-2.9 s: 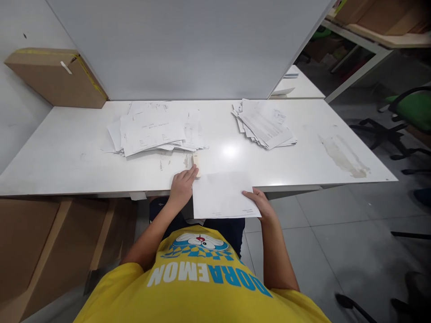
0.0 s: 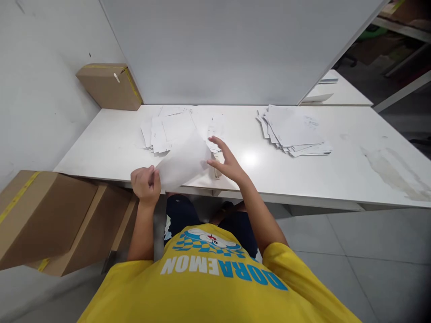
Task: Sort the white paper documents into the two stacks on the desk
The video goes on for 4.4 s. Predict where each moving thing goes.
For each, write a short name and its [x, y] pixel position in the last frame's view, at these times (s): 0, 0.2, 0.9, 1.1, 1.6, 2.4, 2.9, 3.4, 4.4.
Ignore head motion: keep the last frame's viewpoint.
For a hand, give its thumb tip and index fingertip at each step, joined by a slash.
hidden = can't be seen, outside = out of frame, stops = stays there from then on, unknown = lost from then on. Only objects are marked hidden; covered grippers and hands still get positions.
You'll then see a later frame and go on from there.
white document with blank side: [183, 161] [180, 161] [182, 167] [185, 167] [247, 201] [248, 186] [286, 170] [292, 123] [291, 124]
left hand: [158, 172]/[152, 168] [155, 169]/[149, 166] [156, 162]/[153, 159] [160, 165]/[162, 165] [215, 195]/[209, 179] [207, 176]/[222, 170] [208, 177]/[220, 169] [202, 177]/[213, 167] [171, 148]/[174, 143]
right hand: [207, 161]/[209, 139] [195, 155]/[191, 143] [203, 162]/[203, 158] [212, 167]/[209, 167] [266, 195]/[263, 196] [265, 180]/[259, 179] [307, 170]/[303, 169] [310, 131]/[310, 131] [306, 170]/[303, 167]

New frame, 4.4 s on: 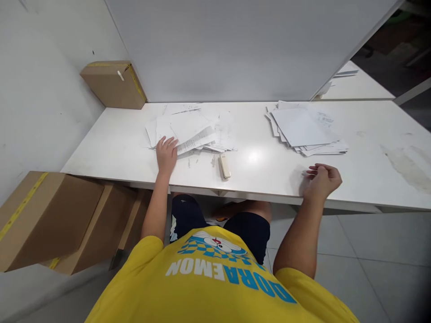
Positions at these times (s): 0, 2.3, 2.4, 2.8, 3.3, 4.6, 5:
white document with rectangular outline: [189, 128] [186, 127] [185, 133] [200, 159] [195, 153] [166, 170] [239, 195]
left hand: [176, 147]/[178, 142] [176, 144]/[176, 142] [166, 161]/[165, 158] [190, 195]/[189, 187] [179, 161]/[169, 150] [149, 180]/[149, 180] [190, 181]/[194, 183]

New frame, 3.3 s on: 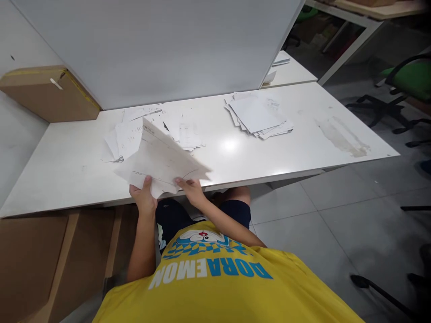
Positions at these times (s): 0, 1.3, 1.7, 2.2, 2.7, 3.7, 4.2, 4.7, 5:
cream stapler: [196, 165] [196, 165] [196, 165] [197, 168] [189, 169] [187, 164] [190, 166] [188, 170] [186, 174]
white document with rectangular outline: [162, 161] [135, 186] [213, 192] [225, 187] [239, 157] [223, 156] [222, 157] [244, 128] [256, 112]
left hand: [146, 173]/[135, 164] [119, 201]/[120, 200] [164, 191]/[169, 191] [196, 167]/[194, 163] [190, 174]/[187, 162] [194, 173]/[192, 160] [192, 172]/[193, 160] [191, 173]/[190, 161] [173, 164]/[170, 154]
right hand: [175, 176]/[172, 176] [165, 179]/[162, 178] [233, 185]/[230, 182] [244, 185]/[242, 184] [253, 165]/[251, 161] [240, 162]/[238, 160] [243, 162]/[241, 160] unknown

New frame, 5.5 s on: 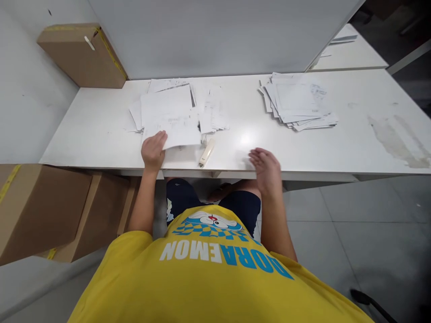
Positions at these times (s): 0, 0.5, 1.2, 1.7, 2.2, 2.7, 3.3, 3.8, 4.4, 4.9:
cream stapler: [207, 153] [207, 153] [207, 153] [207, 153] [207, 153] [207, 153] [205, 146] [202, 142] [202, 146] [202, 146]
white document with black edge mark: [172, 127] [213, 157] [180, 105] [174, 100] stops
white printed form with punched holes: hidden [254, 145] [253, 156] [279, 146] [276, 143] [260, 145] [246, 162] [235, 161] [235, 158] [234, 157]
left hand: [165, 145]/[169, 137] [201, 172]/[213, 167] [178, 113]/[178, 109] [203, 131]/[204, 116] [237, 144]/[234, 145] [229, 143]/[226, 137] [201, 151]/[205, 142] [195, 143]/[205, 132] [205, 149]/[211, 140] [204, 146]/[210, 142]
right hand: [262, 153]/[258, 152] [253, 151]/[248, 152] [279, 163]/[282, 158] [303, 158]/[302, 159] [295, 151]/[290, 149] [281, 151]/[279, 150] [270, 165]/[268, 163] [258, 156]/[257, 156] [257, 154]/[257, 154] [258, 152]/[257, 153]

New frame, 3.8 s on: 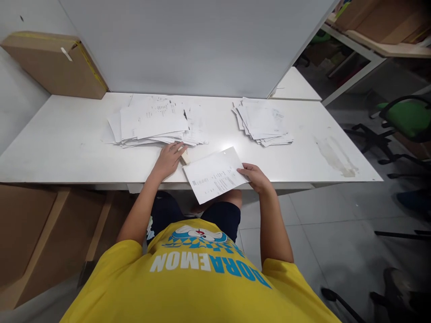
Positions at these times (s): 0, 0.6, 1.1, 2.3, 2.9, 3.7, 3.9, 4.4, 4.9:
white document with black edge mark: [158, 118] [158, 118] [158, 118] [158, 118] [158, 118] [157, 120] [160, 129] [190, 140] [208, 141]
white printed form with punched holes: [215, 175] [215, 172] [214, 171] [262, 115] [258, 117] [251, 119] [254, 122] stops
white sheet with faint print: hidden hidden hidden hidden hidden hidden hidden [145, 127] [157, 138]
left hand: [177, 157]/[187, 147] [187, 163]/[193, 154] [186, 160]/[192, 156] [183, 158]/[191, 154] [183, 156]/[190, 153] [160, 142]/[158, 128] [150, 143]/[160, 141] [157, 145]/[158, 131] [157, 153]/[161, 149]
right hand: [235, 170]/[234, 169] [234, 168]/[235, 168] [235, 166]/[235, 167] [262, 137]/[262, 132] [251, 126]/[256, 127] [249, 139]/[250, 132] [245, 141]/[243, 137] [208, 147]/[207, 141] [221, 155]/[221, 147]

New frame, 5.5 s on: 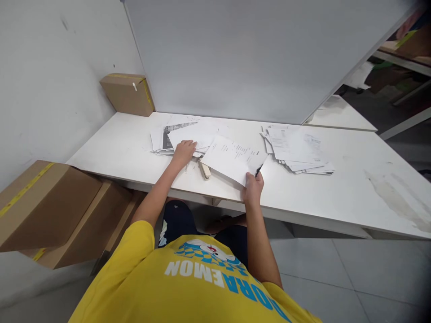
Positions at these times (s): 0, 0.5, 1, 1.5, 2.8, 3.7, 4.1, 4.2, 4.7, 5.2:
white document with black edge mark: [234, 159] [235, 159] [238, 159] [280, 185] [265, 183] [260, 184] [239, 204] [236, 204] [229, 199] [228, 200]
left hand: [195, 148]/[197, 143] [196, 143]/[201, 132] [195, 140]/[196, 128] [254, 159]/[275, 141] [226, 173]/[221, 158] [204, 179]/[207, 173] [209, 178]/[213, 168] [208, 179]/[212, 166] [205, 173]/[212, 166] [205, 179]/[212, 166]
right hand: [247, 173]/[250, 166] [248, 174]/[251, 167] [250, 175]/[254, 167] [282, 202]/[287, 196] [278, 191]/[282, 191] [276, 188]/[277, 187] [261, 199]/[262, 202] [258, 200]/[259, 202] [249, 199]/[250, 201] [249, 200]/[250, 200]

